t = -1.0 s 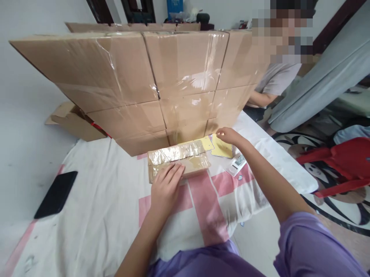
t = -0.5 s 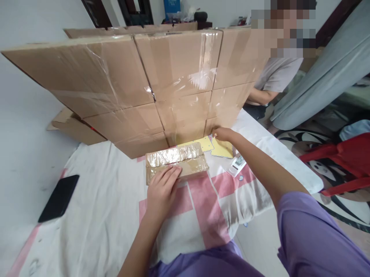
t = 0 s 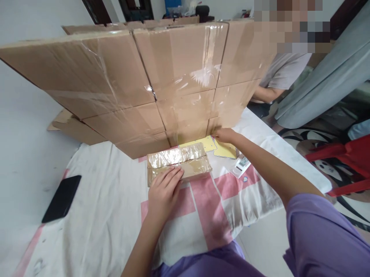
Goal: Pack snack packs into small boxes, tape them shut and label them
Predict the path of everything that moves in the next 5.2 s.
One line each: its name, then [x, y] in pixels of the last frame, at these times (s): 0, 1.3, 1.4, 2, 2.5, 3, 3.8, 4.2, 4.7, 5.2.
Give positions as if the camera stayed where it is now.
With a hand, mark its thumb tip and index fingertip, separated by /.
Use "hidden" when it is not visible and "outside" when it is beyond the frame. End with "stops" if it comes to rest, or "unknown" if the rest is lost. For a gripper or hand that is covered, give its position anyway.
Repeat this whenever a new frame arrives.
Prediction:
right hand: [216, 139]/[212, 139] [215, 140]/[213, 139] [215, 140]/[213, 140] [227, 140]/[222, 139] [226, 140]/[224, 141] [226, 140]/[224, 141] [225, 141]/[224, 142] [227, 142]/[226, 142] [226, 142]/[225, 142] [223, 138]/[223, 137]

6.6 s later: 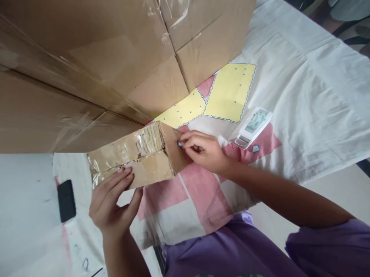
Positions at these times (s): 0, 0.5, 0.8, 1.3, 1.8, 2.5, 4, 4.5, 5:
small taped cardboard box: [140, 156] [138, 162] [137, 165] [129, 164] [118, 170] [122, 163] [130, 169] hidden [345, 7]
small white and blue label: [180, 144] [177, 150] [177, 157] [167, 160] [158, 172] hidden hidden hidden hidden
left hand: [141, 183]/[132, 176] [137, 184]/[128, 178] [135, 185]/[127, 180] [140, 183]/[128, 176] [163, 174]/[126, 183] [163, 179]/[135, 188] [164, 188]/[124, 205] unknown
right hand: [186, 145]/[187, 153] [181, 154]/[183, 162] [180, 160]/[182, 166] [177, 183]/[174, 181] [178, 212]/[163, 184] [162, 176]/[156, 151] [168, 191]/[159, 160] outside unknown

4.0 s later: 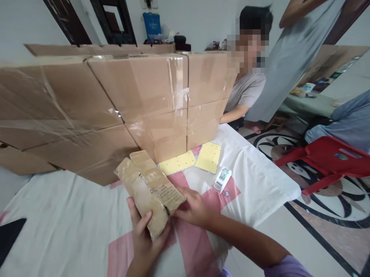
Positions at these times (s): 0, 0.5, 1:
small taped cardboard box: [150, 191] [281, 137] [244, 138]
left hand: [164, 216]/[151, 209] [273, 175]/[290, 158] [241, 148]/[238, 137]
right hand: [170, 215]/[171, 186] [267, 174]/[274, 173] unknown

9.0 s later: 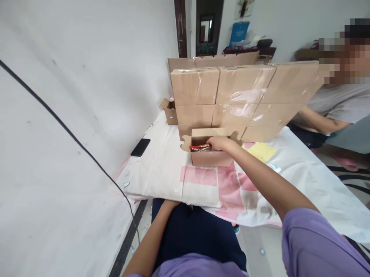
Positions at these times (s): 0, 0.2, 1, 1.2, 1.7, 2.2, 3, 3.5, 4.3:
right hand: [212, 150]/[208, 149] [214, 144]/[211, 138] [228, 148]/[231, 132] [229, 149]/[228, 135] [233, 142]/[223, 142] [234, 143]/[225, 143] [233, 143]/[226, 141] [292, 162]/[285, 161] [287, 161]/[274, 161]

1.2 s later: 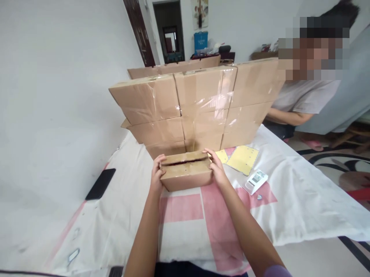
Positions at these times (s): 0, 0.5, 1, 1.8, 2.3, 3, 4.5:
left hand: [163, 170]/[164, 159] [160, 166]/[168, 168] [159, 176]/[162, 167] [156, 178]/[159, 169] [194, 187]/[190, 183] [258, 182]/[253, 185] [253, 191]/[241, 193]
right hand: [209, 166]/[205, 149] [211, 158]/[201, 159] [212, 159]/[202, 160] [211, 160]/[203, 158] [278, 168]/[270, 167] [272, 167]/[259, 167] [269, 167]/[257, 168]

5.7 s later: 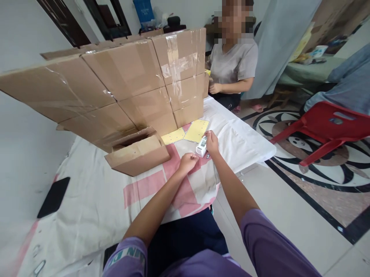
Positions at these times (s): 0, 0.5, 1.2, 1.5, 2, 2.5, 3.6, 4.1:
small taped cardboard box: [138, 152] [138, 152] [138, 152] [135, 153] [145, 151] [147, 150] [141, 156] hidden
small white and blue label: [197, 157] [188, 161] hidden hidden hidden hidden hidden hidden
left hand: [199, 154]/[196, 159] [189, 160]/[187, 166] [151, 181]/[151, 189] [111, 160]/[108, 156] [131, 157]/[131, 149] [134, 156]/[137, 147] [128, 171]/[114, 167] [112, 172]/[113, 169]
right hand: [210, 131]/[205, 135] [206, 135]/[205, 134] [151, 171]/[155, 175] [136, 154]/[140, 155] [135, 145]/[138, 144] [136, 144]/[141, 144] [161, 168]/[160, 137] unknown

